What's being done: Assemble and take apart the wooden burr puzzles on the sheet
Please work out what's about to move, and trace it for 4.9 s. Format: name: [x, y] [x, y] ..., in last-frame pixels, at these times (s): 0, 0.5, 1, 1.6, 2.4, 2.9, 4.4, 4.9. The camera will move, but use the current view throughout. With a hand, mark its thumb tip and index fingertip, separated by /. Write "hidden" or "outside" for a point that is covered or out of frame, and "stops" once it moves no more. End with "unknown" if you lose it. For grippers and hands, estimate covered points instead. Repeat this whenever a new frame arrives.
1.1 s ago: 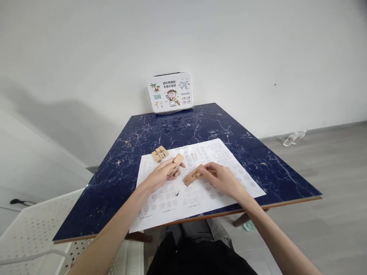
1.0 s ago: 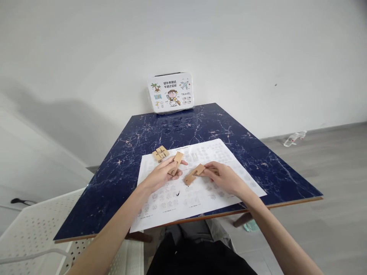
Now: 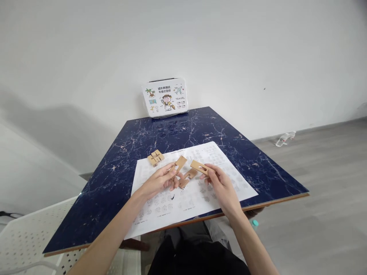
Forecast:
flat slotted wooden puzzle piece: [178, 166] [193, 170] [193, 175] [191, 176] [196, 169] [197, 169] [177, 155] [168, 157]
flat slotted wooden puzzle piece: [201, 168] [202, 164] [203, 164] [200, 167] [196, 170] [198, 170] [171, 156] [162, 157]
flat slotted wooden puzzle piece: [188, 177] hidden hidden hidden hidden hidden hidden [180, 176]
left hand: [180, 171]/[184, 167] [194, 173]/[192, 180] [197, 175]/[195, 182] [194, 177]/[191, 183] [199, 178]/[198, 183] [198, 178]/[200, 182] [168, 157]/[171, 161] [160, 154]/[165, 155]
right hand: [209, 168]/[204, 166] [206, 169]/[202, 162] [208, 173]/[204, 164] [206, 176]/[199, 166] [204, 177]/[197, 169] [204, 177]/[198, 168] [179, 165]/[177, 169] [187, 175]/[186, 169]

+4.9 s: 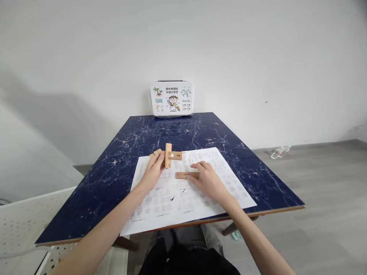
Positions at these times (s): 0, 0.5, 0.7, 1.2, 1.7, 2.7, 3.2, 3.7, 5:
flat slotted wooden puzzle piece: [174, 156] [176, 161] [178, 163] [181, 174] [181, 175] [178, 179] [174, 177] hidden [173, 179]
flat slotted wooden puzzle piece: [168, 156] [171, 159] [173, 160] [179, 167] [180, 166] [175, 173] [173, 162] hidden [174, 169]
flat slotted wooden puzzle piece: [187, 176] [191, 175] [197, 173] [208, 167] [197, 164] [180, 166] [174, 167] [175, 167] [171, 173]
left hand: [167, 152]/[170, 154] [169, 154]/[172, 158] [171, 155]/[174, 160] [179, 160]/[179, 168] [178, 161]/[179, 169] [177, 164]/[179, 166] [172, 160]/[176, 163] unknown
right hand: [191, 176]/[190, 170] [195, 177]/[195, 175] [199, 168]/[200, 171] [207, 161]/[206, 168] [197, 160]/[194, 170] [185, 159]/[182, 164] [180, 165]/[181, 165] [180, 166]/[184, 168] [178, 172]/[180, 172]

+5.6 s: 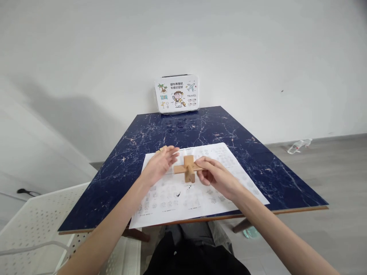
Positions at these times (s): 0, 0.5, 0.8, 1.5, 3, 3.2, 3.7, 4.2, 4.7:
flat slotted wooden puzzle piece: [189, 166] [222, 147] [225, 151] stops
flat slotted wooden puzzle piece: [189, 170] [222, 152] stops
flat slotted wooden puzzle piece: [187, 169] [221, 150] [226, 152] stops
notched pale wooden block: [162, 154] [163, 154] [163, 152] [177, 176] [171, 183] [170, 182] [167, 180] stops
notched pale wooden block: [165, 153] [166, 152] [166, 151] [180, 174] [181, 182] stops
notched pale wooden block: [168, 151] [168, 151] [168, 150] [184, 173] [189, 174] [189, 175] [189, 174] [186, 178] [193, 175]
left hand: [168, 148]/[173, 151] [175, 157]/[166, 144] [173, 154]/[165, 144] [187, 183]/[180, 163] [174, 191]/[169, 172] [174, 190]/[168, 172] [173, 188]/[171, 172] [180, 184]/[185, 169] [169, 188]/[170, 177]
right hand: [197, 160]/[200, 168] [227, 146]/[230, 148] [228, 158]/[233, 151] [212, 183]/[210, 179] [191, 182]/[191, 179] [191, 182]/[190, 179] [191, 182]/[190, 179] [189, 184]/[189, 181] [196, 182]/[195, 179]

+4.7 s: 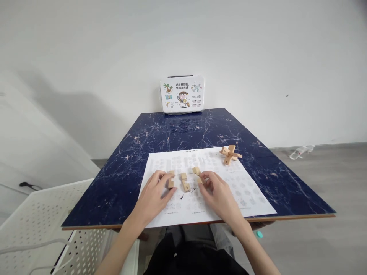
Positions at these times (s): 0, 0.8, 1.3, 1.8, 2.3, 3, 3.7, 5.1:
notched pale wooden block: [185, 182] [184, 183] [185, 185] [217, 178] [215, 179] [186, 187] [184, 183] [179, 183]
notched pale wooden block: [198, 176] [196, 177] [196, 177] [197, 177] [184, 179] stops
left hand: [174, 188]/[174, 177] [163, 182]/[166, 178] [162, 182]/[164, 178] [191, 177]/[201, 176] [183, 180]/[183, 194] [179, 184]/[184, 187] [179, 185]/[185, 196] [181, 185]/[188, 188]
right hand: [201, 183]/[200, 180] [184, 191]/[184, 187] [185, 195]/[185, 192] [220, 181]/[219, 184] [221, 181]/[219, 184] [189, 193]/[188, 190] [187, 188]/[185, 186] [189, 189]/[184, 184]

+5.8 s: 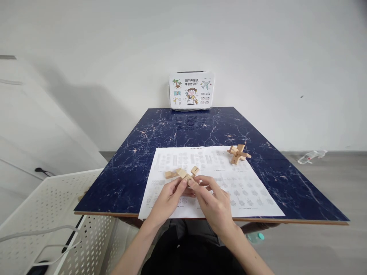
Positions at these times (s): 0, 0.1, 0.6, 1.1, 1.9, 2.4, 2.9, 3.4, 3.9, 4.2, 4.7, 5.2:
notched pale wooden block: [173, 174] [173, 174] [173, 174] [173, 174] [173, 174] [173, 174] [173, 174] [175, 175] [190, 174] [197, 177] [201, 177] [195, 181]
notched pale wooden block: [187, 178] [187, 178] [187, 179] [188, 178] [187, 178] [187, 177] [154, 177] [162, 181] [166, 181] [175, 181] [179, 179] [189, 186]
notched pale wooden block: [192, 174] [192, 175] [191, 174] [193, 174] [193, 176] [192, 175] [158, 174] [160, 177] [165, 177] [174, 177] [177, 174] [189, 177]
left hand: [190, 179]/[198, 181] [190, 179]/[198, 181] [187, 179]/[196, 178] [190, 180]/[197, 179] [186, 181]/[195, 181] [186, 180]/[194, 179] [155, 173]/[162, 180] [162, 176]/[161, 191] [167, 177]/[165, 191] [175, 177]/[177, 186] [178, 174]/[180, 172] [185, 178]/[192, 172]
right hand: [200, 188]/[187, 183] [200, 188]/[187, 184] [198, 194]/[186, 185] [194, 183]/[195, 183] [192, 183]/[195, 184] [190, 183]/[194, 184] [182, 183]/[181, 180] [181, 178]/[178, 177] [194, 177]/[193, 177] [202, 178]/[200, 179] [207, 177]/[203, 180] [202, 177]/[198, 193]

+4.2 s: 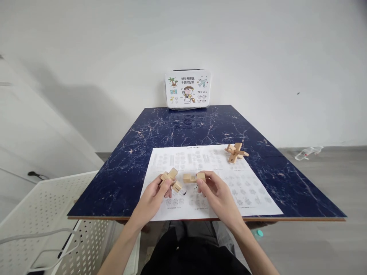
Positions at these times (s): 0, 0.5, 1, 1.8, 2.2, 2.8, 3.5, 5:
notched pale wooden block: [194, 178] [197, 177] [191, 182] [192, 183] [191, 182] [189, 183] [181, 183] [184, 193]
notched pale wooden block: [171, 182] [175, 180] [185, 188] [190, 191] [192, 188] [190, 188] [184, 188] [187, 196]
notched pale wooden block: [170, 178] [174, 175] [185, 178] [190, 180] [188, 182] [186, 183] [179, 184] [181, 194]
left hand: [171, 178]/[173, 187] [174, 176]/[176, 173] [181, 179]/[189, 173] [185, 181]/[193, 172] [201, 202]/[193, 169] [196, 200]/[193, 169] [190, 200]/[188, 173] [192, 207]/[192, 179]
right hand: [198, 178]/[197, 180] [203, 177]/[200, 181] [198, 178]/[195, 194] [198, 181]/[193, 195] [198, 179]/[188, 192] [194, 182]/[183, 189] [193, 180]/[186, 171] [190, 185]/[193, 199]

